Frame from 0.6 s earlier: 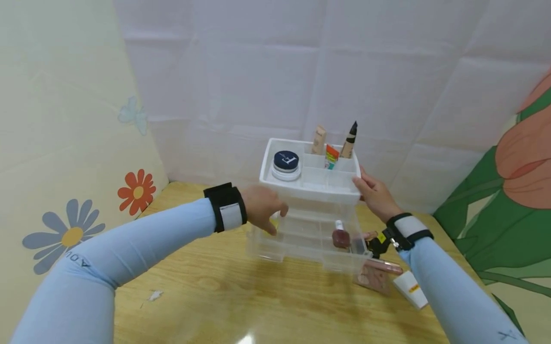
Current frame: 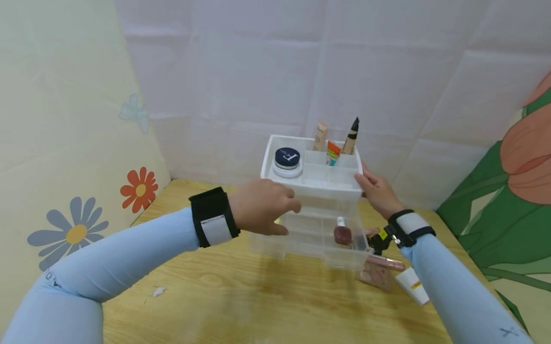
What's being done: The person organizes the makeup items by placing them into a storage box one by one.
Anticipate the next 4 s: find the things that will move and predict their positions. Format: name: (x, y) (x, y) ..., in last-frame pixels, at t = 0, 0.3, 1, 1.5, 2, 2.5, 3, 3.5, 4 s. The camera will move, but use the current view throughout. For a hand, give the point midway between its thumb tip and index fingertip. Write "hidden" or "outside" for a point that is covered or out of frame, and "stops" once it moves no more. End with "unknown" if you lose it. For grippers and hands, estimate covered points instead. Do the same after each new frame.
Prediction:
clear plastic drawer: (311, 233) (311, 233) (309, 234) (309, 234) (310, 231) (308, 226) (308, 217) (308, 209) (308, 204)
left hand: (302, 224) (313, 243) (327, 252) (329, 251) (329, 244) (329, 237) (328, 226) (326, 214) (326, 203)

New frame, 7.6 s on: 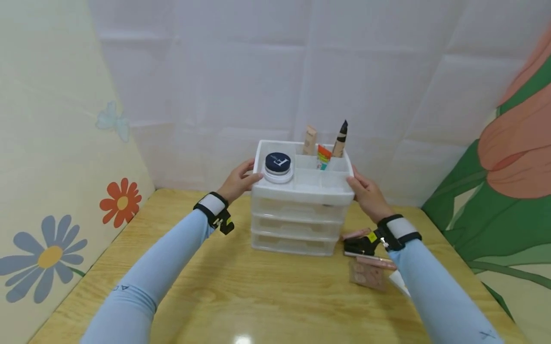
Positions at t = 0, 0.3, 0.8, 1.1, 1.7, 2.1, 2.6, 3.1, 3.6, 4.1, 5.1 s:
right hand: (361, 168) (361, 169) (361, 167) (365, 170) (370, 179) (346, 210) (316, 235) (309, 227) (308, 226) (309, 225) (309, 229)

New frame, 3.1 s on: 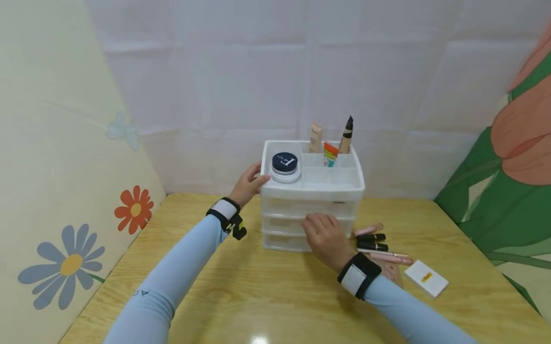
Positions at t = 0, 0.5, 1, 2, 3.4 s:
clear plastic drawer: (307, 226) (307, 225) (307, 226) (307, 229) (310, 246)
right hand: (318, 225) (318, 225) (319, 223) (319, 228) (319, 255)

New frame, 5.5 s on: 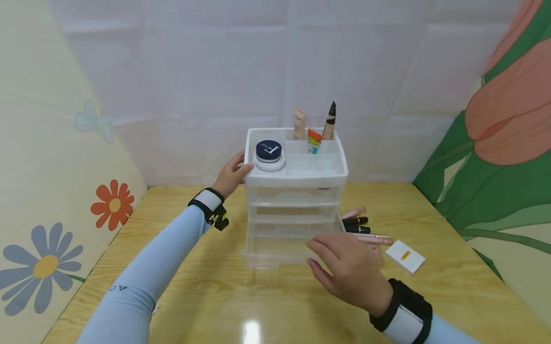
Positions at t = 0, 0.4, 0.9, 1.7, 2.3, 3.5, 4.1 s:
pink makeup tube: (353, 213) (353, 213) (353, 213) (347, 214) (345, 215) (358, 203) (379, 200)
right hand: (320, 253) (352, 218) (366, 199) (358, 213) (355, 217) (367, 206) (386, 202)

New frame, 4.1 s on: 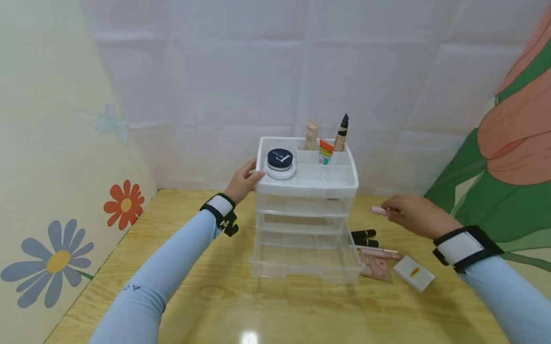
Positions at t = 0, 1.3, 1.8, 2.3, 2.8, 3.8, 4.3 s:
pink makeup tube: (389, 212) (322, 224) (308, 239) (306, 254) (304, 260) (305, 269) (305, 269)
right hand: (396, 215) (326, 228) (313, 243) (313, 258) (310, 262) (314, 251) (336, 234)

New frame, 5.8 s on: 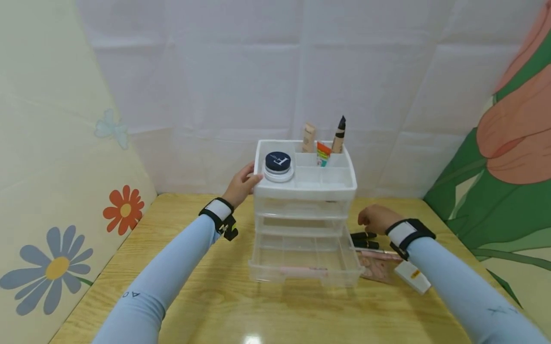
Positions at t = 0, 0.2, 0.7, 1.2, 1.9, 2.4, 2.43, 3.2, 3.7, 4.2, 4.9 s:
black lipstick tube with gold band: (362, 236) (362, 236) (362, 236) (360, 233) (362, 224) (378, 219) (379, 219) (360, 224) (326, 230) (304, 247) (300, 258)
right hand: (376, 229) (375, 230) (374, 234) (372, 236) (373, 227) (386, 221) (387, 221) (368, 227) (334, 235) (316, 251) (311, 262)

